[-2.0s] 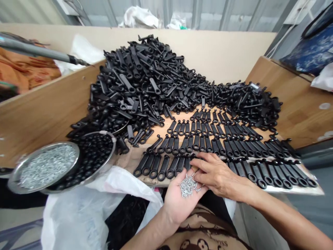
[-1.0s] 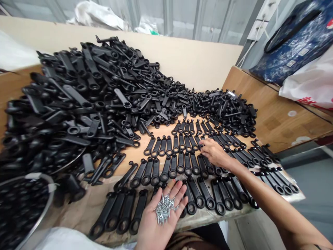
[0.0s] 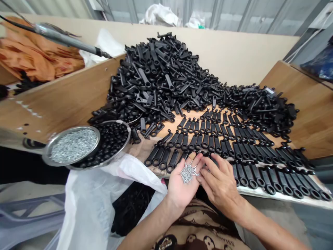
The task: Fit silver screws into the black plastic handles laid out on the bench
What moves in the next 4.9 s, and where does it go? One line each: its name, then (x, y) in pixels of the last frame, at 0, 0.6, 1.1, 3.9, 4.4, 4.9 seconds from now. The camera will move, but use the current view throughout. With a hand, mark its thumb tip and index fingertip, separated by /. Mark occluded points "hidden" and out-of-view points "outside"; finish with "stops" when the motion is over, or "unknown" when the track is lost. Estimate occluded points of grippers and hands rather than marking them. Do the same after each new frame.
handful of silver screws: (188, 173) (180, 171) (180, 162) (185, 183) (186, 177) (193, 179)
left hand: (186, 160)/(194, 154) (179, 160)/(185, 152) (178, 152)/(185, 145) (178, 165)/(195, 160) (180, 162)/(196, 156) (188, 163)/(202, 157)
right hand: (203, 177)/(199, 172) (192, 172)/(188, 173) (199, 151)/(198, 153) unknown

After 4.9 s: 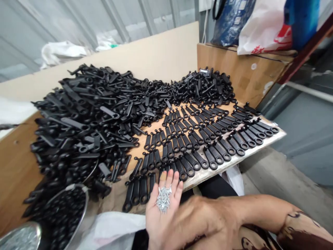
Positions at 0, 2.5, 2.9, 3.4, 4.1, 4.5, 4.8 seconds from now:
handful of silver screws: (164, 199) (151, 177) (155, 186) (161, 200) (155, 178) (154, 172) (155, 172)
left hand: (156, 184)/(164, 170) (148, 167)/(152, 158) (152, 171)/(154, 164) (163, 182)/(166, 172) (156, 166)/(158, 158) (153, 162)/(158, 155) (153, 162)/(157, 155)
right hand: outside (176, 116)/(178, 117) (160, 177)/(156, 180) (165, 200)/(166, 200) (173, 116)/(175, 118) (173, 119)/(174, 120) (173, 119)/(174, 121)

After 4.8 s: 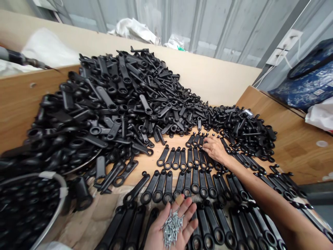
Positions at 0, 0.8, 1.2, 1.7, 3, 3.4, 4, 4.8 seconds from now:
handful of silver screws: (172, 228) outside outside outside hidden (163, 249) outside outside
left hand: (171, 204)/(182, 197) outside outside (165, 244)/(181, 233) unknown
right hand: (203, 147)/(202, 149) outside outside (198, 222)/(197, 226) (195, 144)/(194, 145) (190, 157)/(188, 158) outside outside

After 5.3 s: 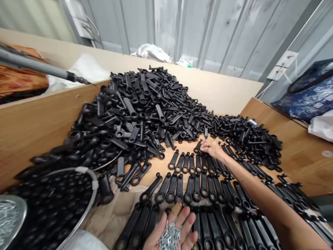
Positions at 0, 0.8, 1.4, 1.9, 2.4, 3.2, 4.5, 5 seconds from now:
handful of silver screws: (170, 237) (167, 230) outside outside outside (168, 227) outside outside
left hand: (169, 215)/(180, 205) (168, 208)/(177, 198) (179, 234)/(187, 227) outside (181, 238)/(193, 234) (167, 206)/(177, 197) outside (235, 245)/(247, 243)
right hand: (201, 149)/(201, 151) (198, 151)/(199, 154) outside outside (203, 205)/(201, 209) (194, 153)/(193, 154) outside outside

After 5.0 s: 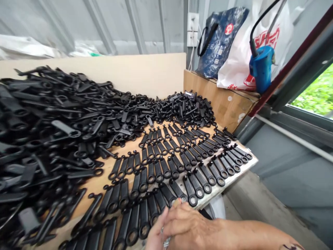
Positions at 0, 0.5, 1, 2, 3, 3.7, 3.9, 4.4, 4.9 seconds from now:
handful of silver screws: (166, 240) (169, 226) outside outside outside (147, 247) outside outside outside
left hand: (169, 210)/(179, 202) (173, 210)/(182, 204) (144, 240)/(156, 228) outside/(154, 239) (151, 225)/(154, 225) (147, 223)/(157, 213) (146, 231)/(156, 219) (142, 229)/(153, 217) (134, 228)/(145, 217)
right hand: outside (178, 248)/(170, 249) (174, 181)/(172, 185) (172, 185)/(170, 185) outside (171, 218)/(168, 221) (170, 224)/(168, 225) (167, 211)/(163, 214) (158, 187)/(159, 188)

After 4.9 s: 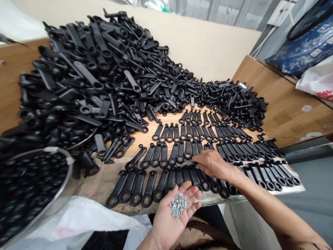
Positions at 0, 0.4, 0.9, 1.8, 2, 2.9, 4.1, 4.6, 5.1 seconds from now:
handful of silver screws: (178, 206) (176, 205) (176, 212) (177, 228) (177, 230) (175, 237) (176, 218) (171, 226) (171, 232)
left hand: (178, 188)/(189, 184) (176, 188)/(187, 184) (176, 194)/(187, 190) (178, 205)/(190, 201) (175, 206)/(189, 204) (178, 207)/(187, 206) (176, 198)/(188, 194) (171, 201)/(182, 196) (170, 206)/(175, 209)
right hand: (199, 165)/(200, 166) (197, 166)/(196, 164) (209, 165)/(210, 168) (202, 171)/(200, 170) (202, 170)/(201, 171) (187, 246)/(183, 239) (196, 167)/(198, 169) (189, 217)/(183, 215) (189, 224)/(180, 223)

